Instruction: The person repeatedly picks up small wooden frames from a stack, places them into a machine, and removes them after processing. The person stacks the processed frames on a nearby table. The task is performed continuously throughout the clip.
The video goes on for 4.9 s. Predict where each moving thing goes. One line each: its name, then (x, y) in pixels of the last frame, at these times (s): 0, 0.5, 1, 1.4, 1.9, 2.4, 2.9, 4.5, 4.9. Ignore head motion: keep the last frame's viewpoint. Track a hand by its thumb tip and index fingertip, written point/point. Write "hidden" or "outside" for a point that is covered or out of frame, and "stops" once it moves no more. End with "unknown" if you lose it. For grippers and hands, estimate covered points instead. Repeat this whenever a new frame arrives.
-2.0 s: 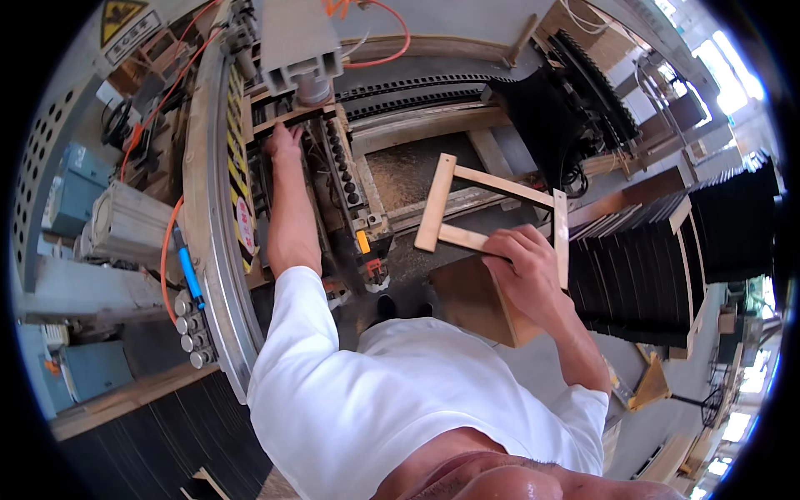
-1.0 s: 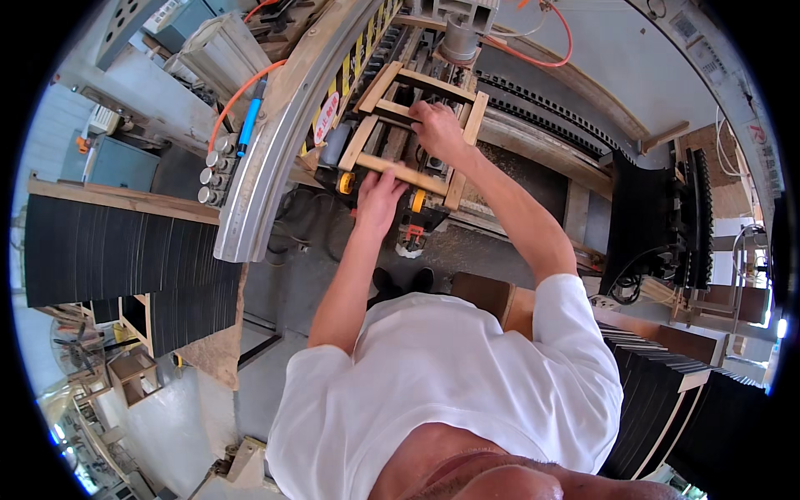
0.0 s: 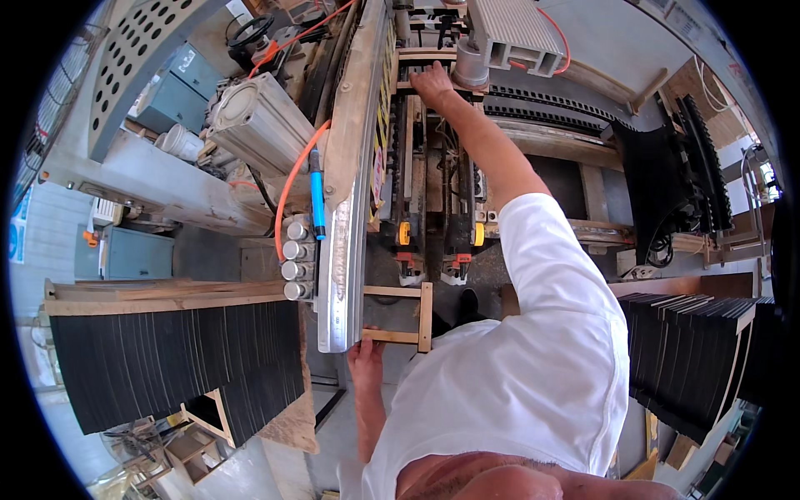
small wooden frame: (385, 314) (389, 302) (392, 313) (378, 327) (282, 422) (201, 405) (195, 417) (204, 416) (204, 416)
small wooden frame: (428, 70) (421, 70) (421, 69) (425, 66) hidden hidden hidden (457, 94) (457, 94)
left hand: (366, 336)/(366, 326) (376, 323)/(375, 316) (385, 332)/(382, 326) (376, 349)/(371, 342) (289, 456)/(279, 445) (198, 428)/(199, 422) (216, 402)/(202, 395) (229, 380)/(205, 380) (454, 211)/(450, 202)
right hand: (424, 86)/(419, 81) (421, 81)/(417, 81) (419, 79)/(409, 78) (421, 81)/(411, 78) (413, 76)/(411, 66) (399, 261)/(396, 255) (427, 311)/(423, 306) (725, 369)/(736, 356) (733, 377)/(743, 363)

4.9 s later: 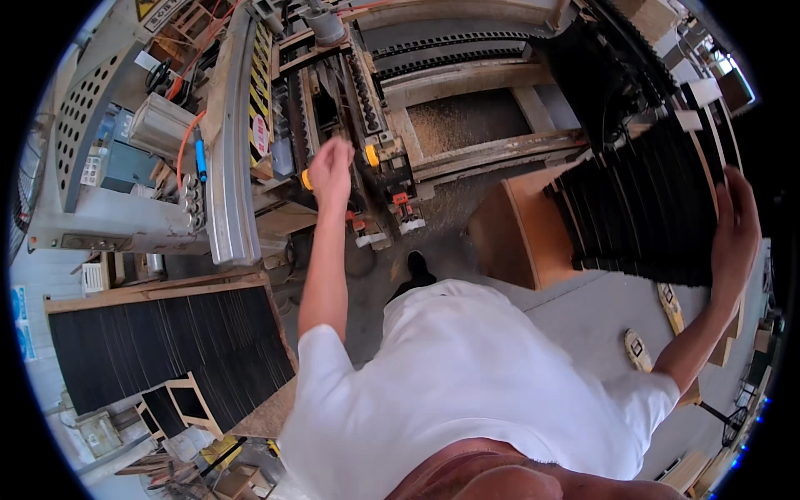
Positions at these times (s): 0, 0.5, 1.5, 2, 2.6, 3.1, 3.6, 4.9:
small wooden frame: (310, 51) (318, 52) (315, 89) (327, 110) (320, 218) (316, 250) (340, 259) (358, 317)
small wooden frame: (718, 144) (503, 94) (351, 77) (329, 86) (312, 65) (305, 55) (293, 60) (296, 59)
left hand: (339, 144)/(338, 140) (304, 65)/(311, 72) (329, 110)/(330, 105) (329, 134)/(329, 129) (332, 264)/(332, 252) (325, 286)/(325, 279) (347, 287)/(347, 283) (351, 332)/(353, 330)
right hand: (725, 191)/(728, 171) (519, 177)/(508, 153) (361, 94)/(353, 89) (333, 100)/(330, 93) (310, 78)/(304, 75) (304, 63)/(301, 66) (303, 63)/(298, 64) (311, 191)/(315, 186)

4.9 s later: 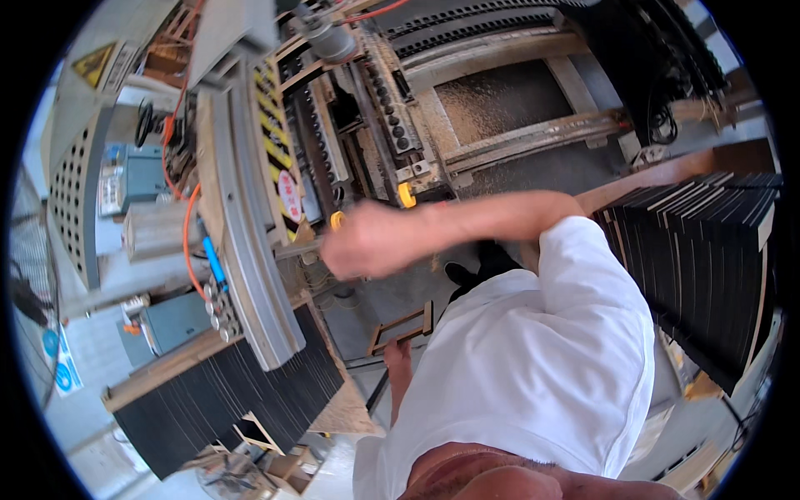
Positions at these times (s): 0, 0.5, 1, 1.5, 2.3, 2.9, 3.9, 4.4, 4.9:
small wooden frame: (401, 329) (385, 351) (378, 358) (382, 393) (250, 428) (242, 436) stops
small wooden frame: (762, 287) (762, 287) (762, 287) (762, 287) (762, 287) (762, 287) (762, 287) (765, 281) (594, 161)
left hand: (393, 339)/(396, 336) (382, 362)/(383, 362) (378, 373)/(379, 374) (381, 419)/(381, 417) (254, 439)/(257, 435) (256, 424)/(249, 421) (270, 399)/(261, 396) (342, 130)/(350, 127) (313, 65)/(322, 72)
right hand: (346, 264)/(350, 256) (450, 307)/(445, 308) (443, 300)/(440, 302) (449, 317)/(448, 309) (411, 375)/(411, 364) (427, 358)/(426, 347) (583, 342)/(597, 339) (754, 329)/(762, 316) (609, 285)/(616, 270)

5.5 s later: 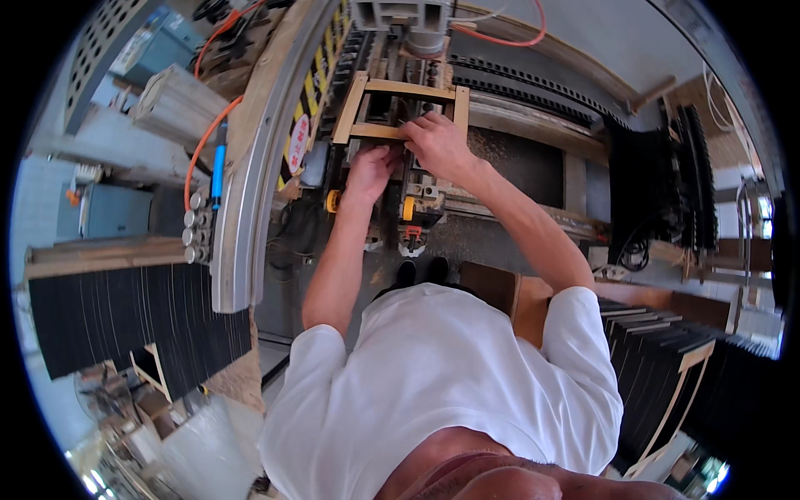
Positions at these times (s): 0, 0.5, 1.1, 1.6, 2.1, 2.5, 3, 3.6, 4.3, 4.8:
small wooden frame: (390, 117) (380, 153) (331, 273) (314, 274) (328, 274) (321, 289) (246, 368) (155, 362) (146, 375) (146, 375)
small wooden frame: (402, 112) (388, 97) (384, 61) (380, 39) (373, 38) (389, 29) (377, 41) hidden hidden (386, 48)
small wooden frame: (675, 403) (675, 403) (675, 403) (675, 403) (675, 403) (675, 403) (675, 403) (675, 403) (675, 403) (686, 375)
left hand: (382, 146)/(388, 133) (377, 178)/(377, 166) (330, 304)/(327, 287) (310, 302)/(309, 292) (329, 296)/(326, 289) (323, 304)/(321, 298) (256, 393)/(251, 384) (152, 391)/(155, 385) (245, 350)/(247, 343) (381, 309)/(383, 299)
right hand: (413, 147)/(409, 134) (394, 121)/(389, 108) (377, 77)/(373, 70) (378, 54)/(374, 52) (377, 49)/(369, 46) (383, 49)/(378, 44) (382, 48)/(375, 41) (339, 152)/(337, 141) (400, 308)/(397, 299) (672, 402)/(681, 402)

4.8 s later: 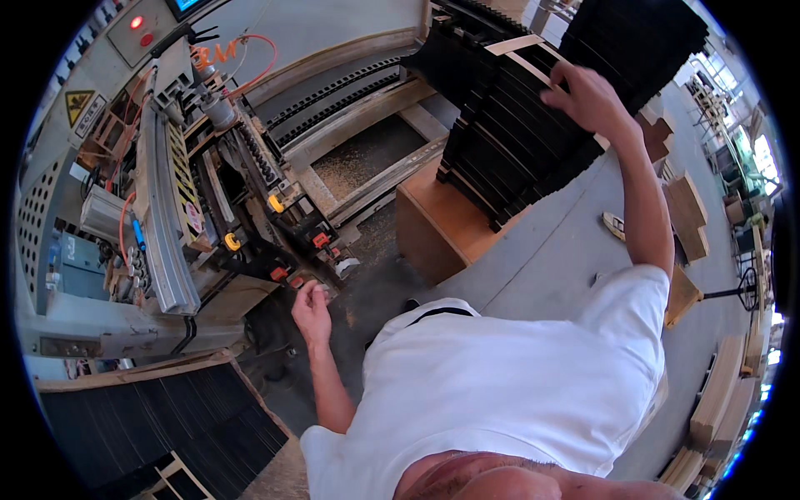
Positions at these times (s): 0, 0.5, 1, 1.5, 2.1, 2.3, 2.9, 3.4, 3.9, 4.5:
small wooden frame: (204, 122) (204, 122) (204, 122) (203, 132) (209, 155) (214, 162) (242, 246) (252, 296) (264, 287) (276, 290)
small wooden frame: (544, 69) (523, 40) (378, 109) (322, 122) (228, 160) (225, 160) (214, 148) (205, 134) (203, 137) (199, 149)
left hand: (318, 287)/(316, 281) (259, 219)/(259, 217) (213, 154)/(224, 158) (210, 147)/(215, 157) (240, 187)/(238, 181) (237, 194)/(237, 191) (270, 293)/(265, 286) (267, 332)/(266, 328) (278, 319)/(277, 316) (287, 314)/(285, 314)
right hand: (553, 84)/(560, 76) (547, 82)/(545, 65) (393, 148)/(384, 132) (330, 147)/(325, 139) (247, 175)/(240, 168) (244, 172)/(238, 166) (222, 162)/(216, 160) (210, 144)/(209, 145) (210, 145)/(209, 146) (206, 152)/(203, 151)

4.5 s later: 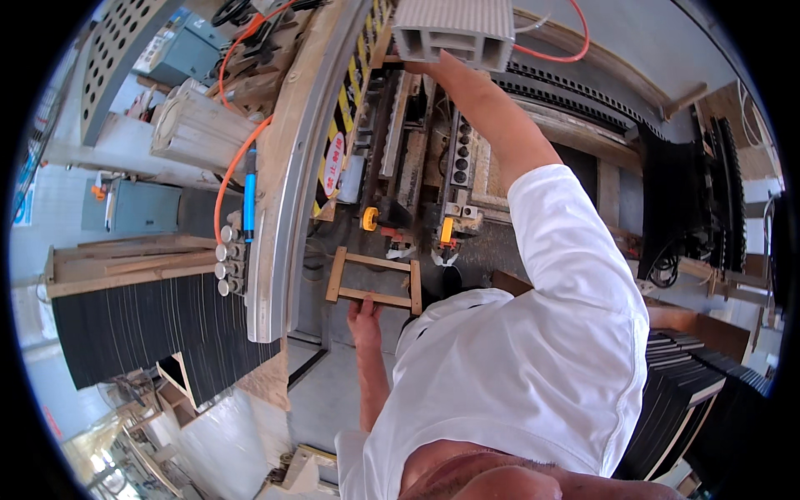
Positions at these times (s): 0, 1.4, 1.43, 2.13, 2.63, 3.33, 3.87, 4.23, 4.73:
small wooden frame: (375, 280) (208, 411) (200, 408) (169, 365) (170, 372) stops
small wooden frame: (402, 52) (415, 46) (415, 47) hidden hidden (421, 50) (421, 50) (421, 50) (433, 71)
small wooden frame: (685, 431) (685, 431) (685, 431) (685, 431) (685, 431) (685, 431) (685, 427) (672, 420) (546, 245)
left hand: (367, 298)/(365, 292) (214, 436)/(211, 425) (206, 439)/(203, 427) (166, 376)/(163, 377) (187, 360)/(176, 355) (353, 353)/(347, 338) (419, 186)/(420, 174) (416, 65)/(424, 78) (422, 77)/(419, 84)
right hand: (408, 58)/(405, 54) (410, 50)/(410, 37) (405, 48)/(406, 34) (387, 326)/(385, 316) (403, 343)/(402, 331) (596, 441)/(611, 441) (661, 453)/(672, 448) (621, 463)/(634, 461) (533, 302)/(537, 294)

